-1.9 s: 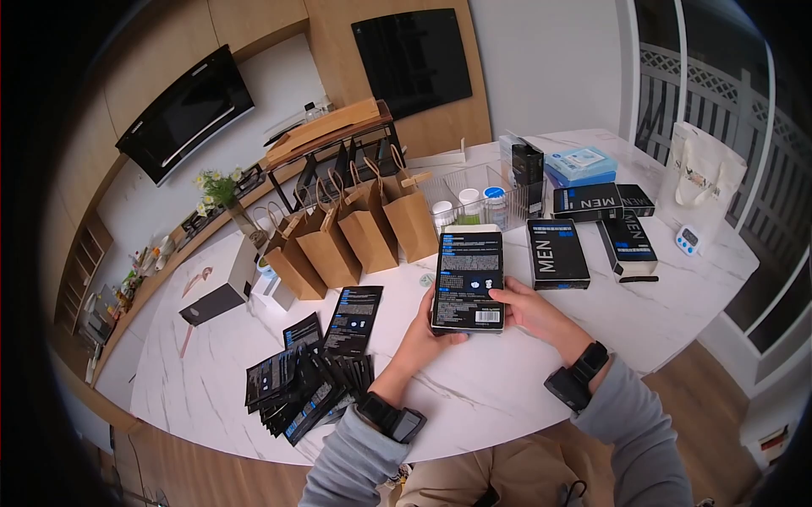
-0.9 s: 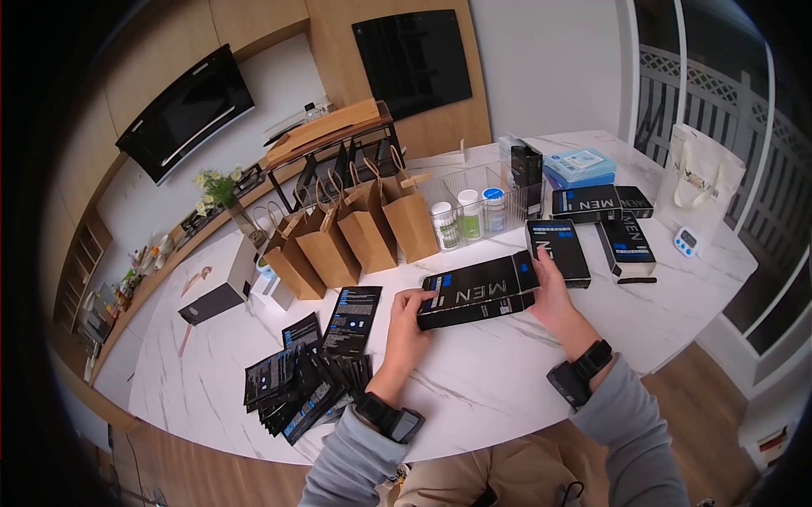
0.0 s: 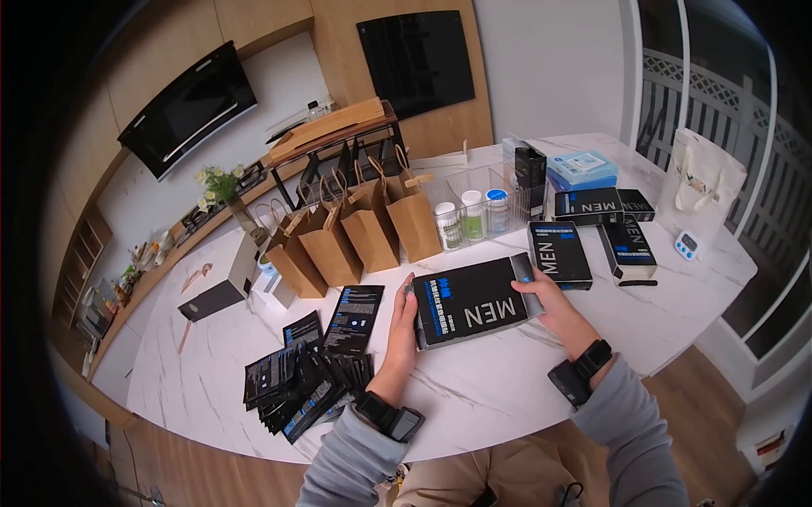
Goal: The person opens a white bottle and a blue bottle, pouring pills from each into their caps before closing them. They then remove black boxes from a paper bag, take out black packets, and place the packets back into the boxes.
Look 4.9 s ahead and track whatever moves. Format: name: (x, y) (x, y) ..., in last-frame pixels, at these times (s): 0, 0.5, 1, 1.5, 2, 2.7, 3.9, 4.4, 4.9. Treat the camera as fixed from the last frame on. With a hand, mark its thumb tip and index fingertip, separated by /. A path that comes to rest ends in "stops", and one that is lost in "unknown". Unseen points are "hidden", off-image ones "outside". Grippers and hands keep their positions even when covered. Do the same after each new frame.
black MEN box: (476, 300) (467, 306) (464, 293) (470, 285) (450, 271) (491, 303) (462, 322) (476, 350) (480, 355)
left hand: (409, 293)/(414, 277) (390, 293)/(401, 278) (398, 294)/(408, 280) (461, 327)/(452, 305) (458, 322)/(444, 303) (471, 331)/(436, 278) (436, 305)/(414, 281) (439, 308)/(439, 308) (438, 305)/(443, 303)
right hand: (513, 284)/(509, 266) (503, 293)/(495, 268) (533, 255)/(500, 258) (514, 277)/(507, 250) (506, 284)/(498, 273) (492, 299)/(481, 295) (485, 323)/(475, 293) (492, 301)/(486, 296) (493, 301)/(492, 289)

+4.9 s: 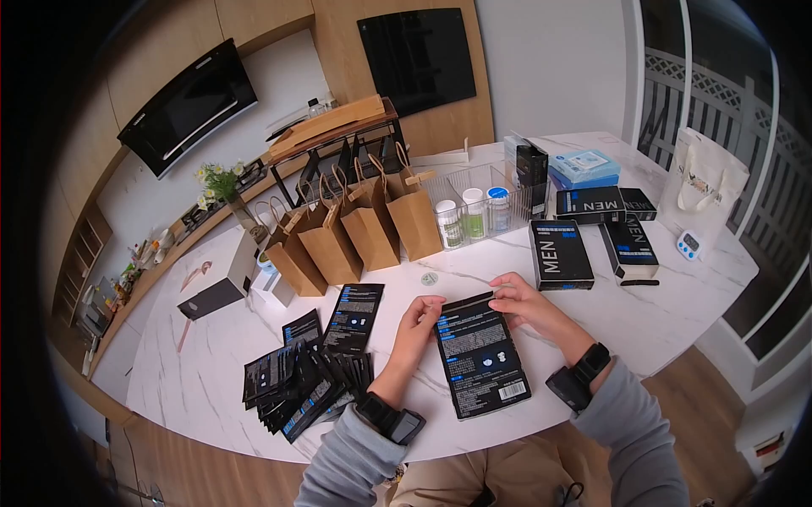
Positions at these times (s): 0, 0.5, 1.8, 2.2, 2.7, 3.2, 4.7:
black MEN box: (481, 355) (485, 359) (480, 309) (479, 291) (489, 318) (483, 288) (539, 241)
left hand: (438, 304)/(443, 302) (444, 308)/(455, 308) (446, 307)/(431, 280) (453, 312)/(449, 295) (437, 303)/(460, 308) (420, 298)/(460, 304) (436, 302)/(456, 299)
right hand: (494, 300)/(493, 288) (493, 302)/(487, 295) (522, 270)/(524, 269) (534, 258)/(531, 257) (494, 298)/(482, 270) (493, 305)/(486, 291) (537, 258)/(517, 258)

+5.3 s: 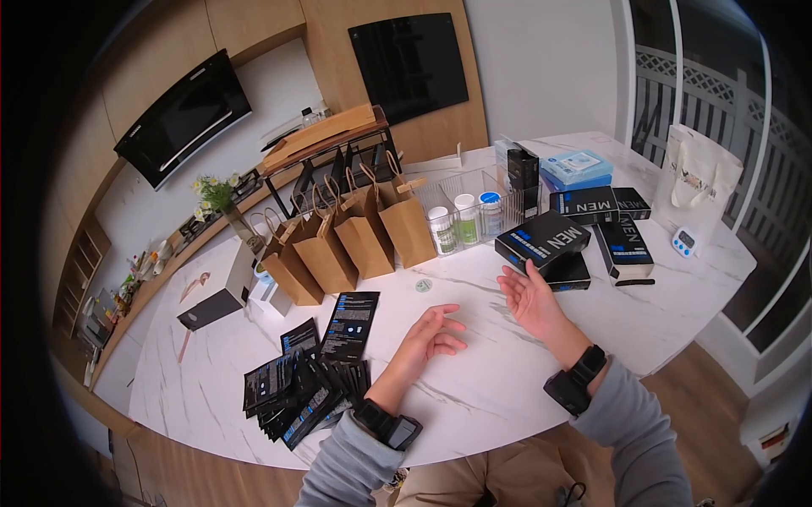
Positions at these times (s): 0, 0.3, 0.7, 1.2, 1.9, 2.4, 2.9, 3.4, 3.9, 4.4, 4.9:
single black packet: (349, 326) (349, 326) (349, 326) (403, 309) (421, 315) stops
bunch of black MEN packets: (304, 392) (304, 392) (304, 392) (304, 392) (304, 392) (300, 388) (297, 359) (348, 306) (331, 304) (429, 319) (449, 306)
left hand: (439, 312)/(456, 308) (441, 313)/(457, 309) (386, 323)/(383, 300) (429, 335)/(419, 305) (391, 383)/(399, 335) (315, 431)/(318, 377) (286, 366)/(292, 345) (342, 320)/(345, 291) (313, 322)/(314, 283) (418, 316)/(418, 307) (451, 331)/(428, 301)
right hand: (528, 262)/(504, 269) (517, 270)/(493, 278) (515, 274)/(495, 279) (513, 275)/(496, 279) (513, 277)/(496, 280) (510, 279)/(492, 283) (502, 285)/(485, 290) (491, 299)/(475, 305) (485, 302)/(471, 308) (472, 279)/(450, 293) (468, 289)/(463, 281)

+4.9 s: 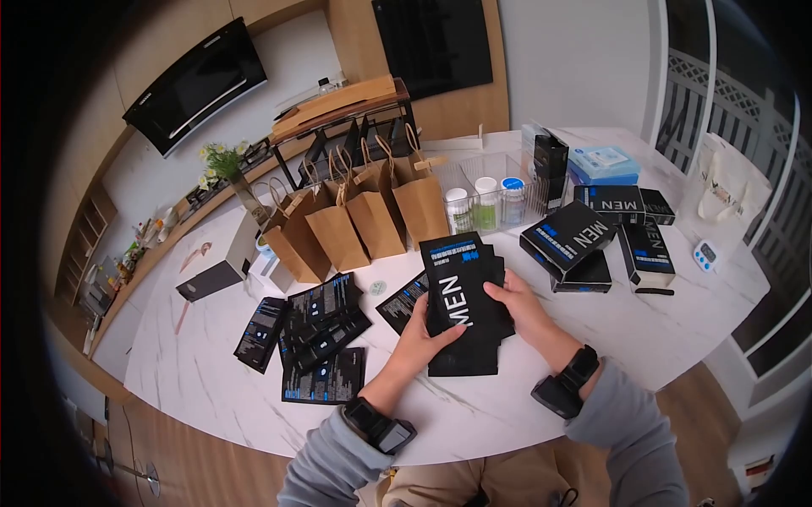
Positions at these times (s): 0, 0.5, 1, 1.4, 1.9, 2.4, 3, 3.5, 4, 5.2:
bunch of black MEN packets: (463, 302) (459, 369) (457, 353) (451, 294) (453, 305) (442, 300) (442, 304) (454, 311) (436, 298) (441, 291)
left hand: (461, 326)/(439, 290) (426, 361)/(443, 344) (396, 285)/(403, 272) (443, 309)/(433, 291) (441, 312)/(435, 294) (406, 296)/(402, 288) (392, 289)/(409, 289) (428, 303)/(432, 309) (401, 291)/(406, 294) (392, 292)/(395, 286)
right hand: (484, 283)/(479, 272) (494, 269)/(461, 293) (472, 336)/(460, 323) (482, 289)/(476, 279) (482, 283)/(473, 283) (492, 277)/(484, 275) (490, 277)/(483, 283) (497, 266)/(480, 273) (511, 264)/(525, 243) (490, 278)/(480, 274)

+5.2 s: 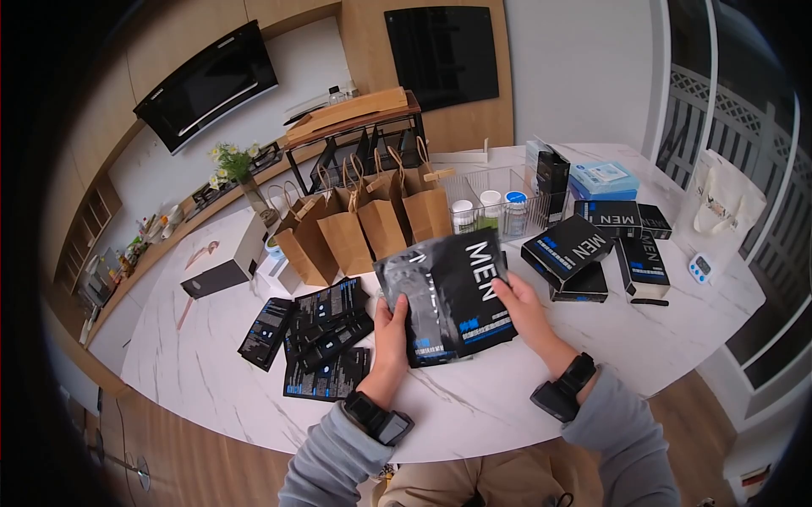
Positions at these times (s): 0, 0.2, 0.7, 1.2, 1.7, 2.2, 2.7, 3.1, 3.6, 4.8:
bunch of black MEN packets: (447, 295) (447, 306) (446, 296) (451, 297) (457, 300) (457, 299) (461, 306) (457, 302) (462, 310) (463, 320)
left hand: (400, 296)/(402, 290) (414, 301)/(412, 291) (396, 295)/(400, 285) (415, 301)/(406, 288) (430, 307)/(425, 294) (433, 307)/(423, 292) (447, 319)/(437, 302) (440, 313)/(431, 298) (451, 322)/(447, 307) (452, 323)/(455, 329)
right hand: (493, 284)/(483, 281) (479, 298)/(471, 289) (489, 288)/(484, 288) (489, 288)/(482, 287) (495, 282)/(488, 279) (511, 268)/(501, 271) (497, 276)/(491, 292) (534, 257)/(516, 260) (484, 290)/(478, 302) (503, 290)/(508, 266)

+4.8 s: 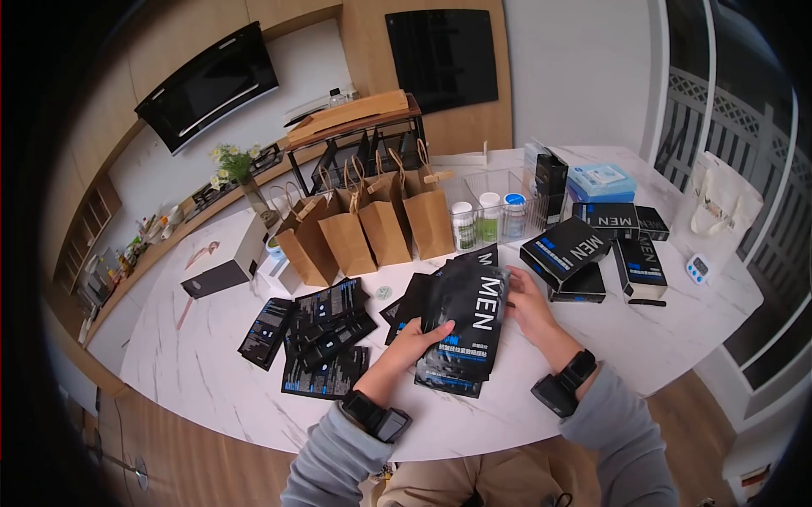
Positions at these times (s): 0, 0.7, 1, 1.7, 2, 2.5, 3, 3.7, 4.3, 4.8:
bunch of black MEN packets: (462, 319) (427, 286) (435, 282) (444, 292) (442, 301) (459, 306) (454, 299) (453, 315) (454, 315) (472, 287)
left hand: (451, 322)/(454, 329) (400, 296)/(400, 289) (431, 305)/(420, 295) (417, 312)/(415, 298) (421, 314)/(422, 296) (462, 336)/(445, 295) (460, 335)/(458, 316) (450, 326)/(452, 347) (452, 327)/(452, 352) (424, 302)/(438, 304)
right hand: (502, 290)/(506, 266) (496, 285)/(491, 283) (482, 300)/(482, 299) (476, 310)/(473, 297) (472, 312)/(471, 291) (466, 327)/(470, 285) (478, 299)/(464, 297) (479, 303)/(463, 305) (479, 304)/(462, 309) (494, 287)/(484, 287)

